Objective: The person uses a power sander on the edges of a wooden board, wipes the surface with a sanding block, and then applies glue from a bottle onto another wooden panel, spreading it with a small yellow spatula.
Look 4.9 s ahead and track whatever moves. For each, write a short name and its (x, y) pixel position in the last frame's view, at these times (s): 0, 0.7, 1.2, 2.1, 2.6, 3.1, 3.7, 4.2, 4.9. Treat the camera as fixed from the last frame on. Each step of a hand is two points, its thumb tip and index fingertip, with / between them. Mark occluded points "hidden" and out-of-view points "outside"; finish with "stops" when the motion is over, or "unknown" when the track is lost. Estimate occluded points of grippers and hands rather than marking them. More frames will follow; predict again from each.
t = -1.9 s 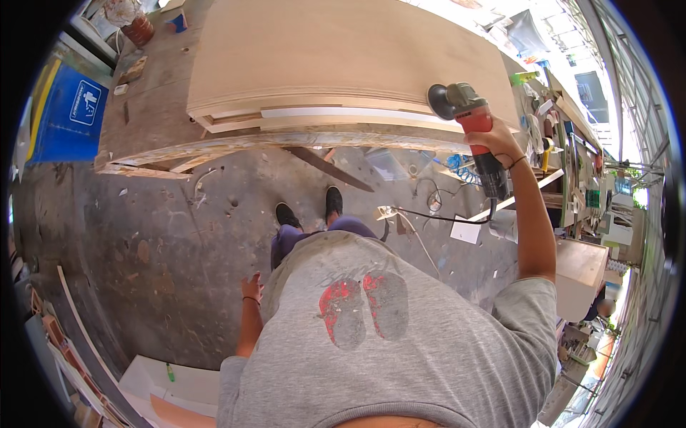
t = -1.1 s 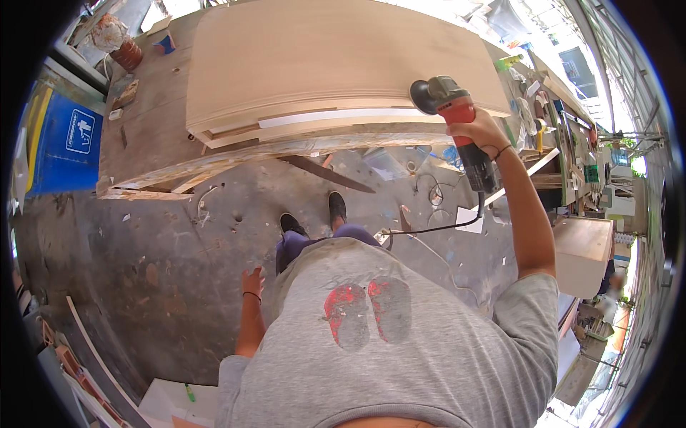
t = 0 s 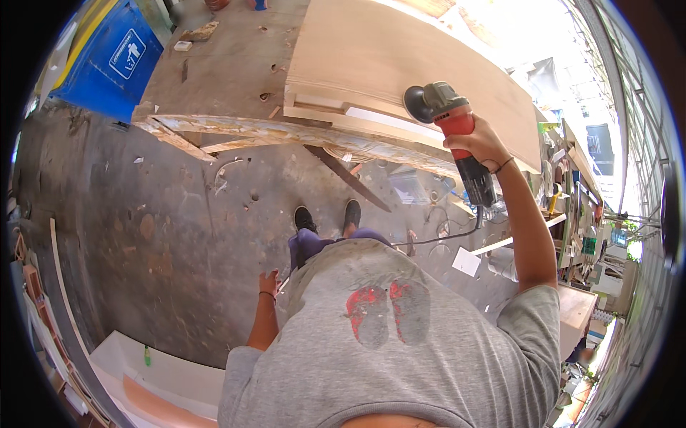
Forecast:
left hand: (276, 268)/(265, 271) (284, 272)/(274, 273) (285, 273)/(275, 275) (281, 278)/(275, 278) (269, 260)/(264, 261) (311, 121)/(299, 82) (335, 125)/(335, 82) (331, 121)/(329, 82) (317, 113)/(319, 83)
right hand: (448, 143)/(448, 126) (404, 119)/(404, 98) (361, 111)/(361, 87) (363, 120)/(366, 98) (455, 158)/(457, 140) (466, 160)/(468, 146) (509, 189)/(510, 181) (499, 183)/(502, 172) (528, 196)/(530, 190)

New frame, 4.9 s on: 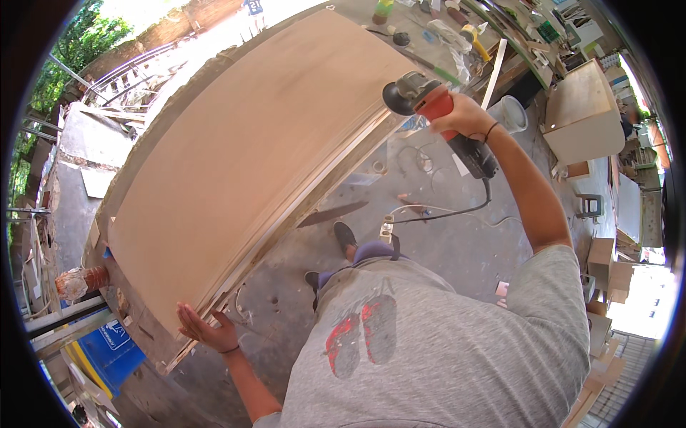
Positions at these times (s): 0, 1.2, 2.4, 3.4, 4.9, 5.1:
left hand: (209, 310)/(184, 304) (469, 189)/(457, 167) (293, 232)/(260, 199) (288, 238)/(254, 205) (318, 272)/(298, 254) (330, 283)/(316, 275)
right hand: (434, 128)/(432, 109) (449, 118)/(451, 107) (445, 117)/(449, 90) (447, 125)/(448, 95) (431, 130)/(427, 99) (415, 143)/(408, 107)

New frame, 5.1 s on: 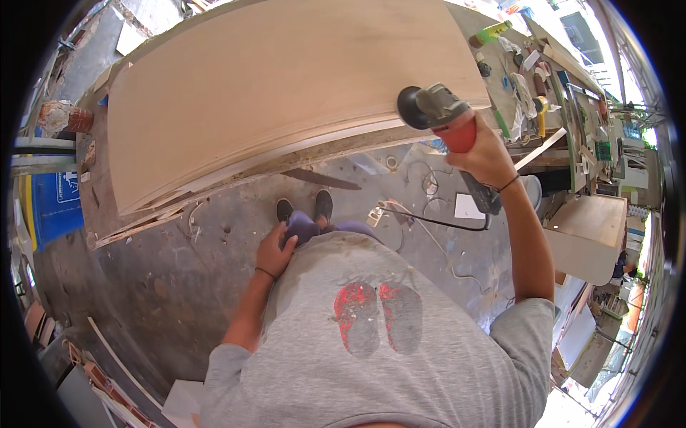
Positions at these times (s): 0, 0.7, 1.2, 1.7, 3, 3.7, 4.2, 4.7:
left hand: (295, 238)/(284, 224) (272, 277)/(268, 283) (256, 268)/(256, 268) (239, 282)/(242, 284) (244, 285)/(248, 287) (249, 295)/(254, 296) (254, 296)/(258, 296) (253, 300)/(257, 300)
right hand: (453, 154)/(464, 122) (477, 158)/(487, 133) (419, 166)/(431, 129) (297, 198)/(321, 146) (298, 176)/(324, 131) (209, 196)/(220, 143) (165, 214)/(168, 162) (167, 219)/(168, 168)

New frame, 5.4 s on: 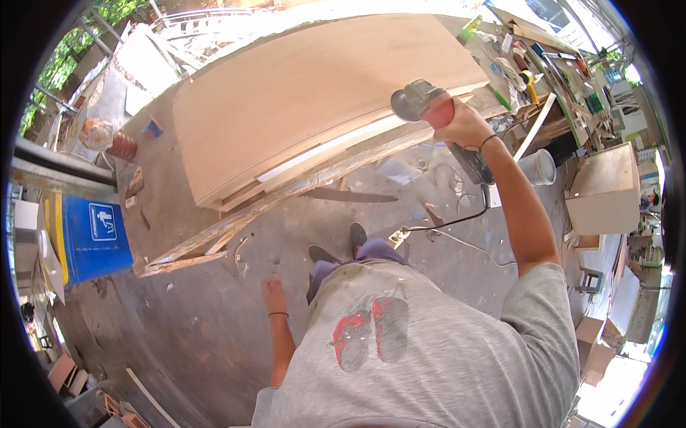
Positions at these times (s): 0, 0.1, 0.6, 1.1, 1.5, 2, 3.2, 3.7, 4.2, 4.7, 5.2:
left hand: (280, 281)/(273, 277) (270, 266)/(257, 259) (269, 185)/(237, 162) (305, 169)/(281, 138) (298, 179)/(275, 149) (440, 183)/(417, 154) (379, 110)/(384, 126) (353, 95)/(363, 109) (365, 103)/(371, 117) (331, 78)/(345, 92) (358, 83)/(367, 99)
right hand: (441, 135)/(445, 110) (450, 130)/(453, 106) (500, 119)/(500, 104) (515, 177)/(505, 177) (514, 173)/(497, 169) (422, 79)/(413, 73) (239, 156)/(214, 140) (218, 115)/(200, 103) (234, 146)/(209, 132) (206, 98)/(193, 84) (222, 105)/(209, 87)

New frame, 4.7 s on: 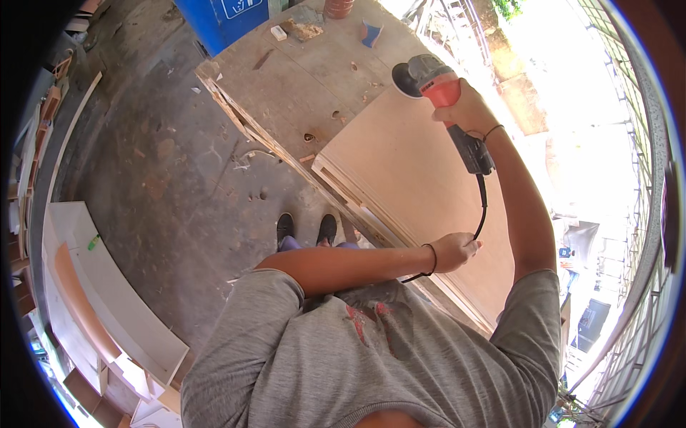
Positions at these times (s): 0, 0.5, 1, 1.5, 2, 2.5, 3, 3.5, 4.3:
left hand: (480, 241)/(469, 255) (479, 265)/(466, 274) (478, 251)/(464, 263) (467, 273)/(449, 279) (467, 257)/(450, 267) (466, 255)/(449, 265) (465, 255)/(450, 266) (462, 270)/(446, 278) (458, 255)/(442, 264)
right hand: (435, 114)/(443, 87) (434, 142)/(446, 114) (454, 116)/(469, 103) (459, 131)/(476, 118) (452, 112)/(469, 102) (455, 111)/(468, 99) (457, 114)/(470, 103) (461, 121)/(478, 110) (452, 111)/(470, 102)

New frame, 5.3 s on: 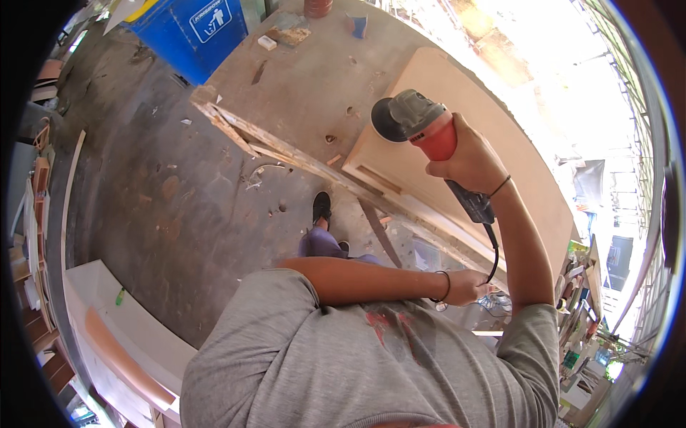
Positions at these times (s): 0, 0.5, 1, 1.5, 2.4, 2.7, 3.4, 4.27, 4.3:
left hand: (493, 285)/(480, 292) (445, 330)/(434, 335) (371, 355)/(373, 345) (346, 361)/(354, 348) (371, 67)/(366, 87) (393, 104)/(403, 101) (379, 89)/(382, 104) (524, 268)/(543, 262) (525, 266)/(543, 262)
right hand: (434, 164)/(446, 130) (388, 265)/(408, 219) (383, 318)/(405, 293) (411, 352)/(414, 343) (383, 369)/(378, 360) (337, 370)/(335, 362) (322, 382)/(322, 374) (375, 389)/(372, 382) (376, 389)/(373, 382)

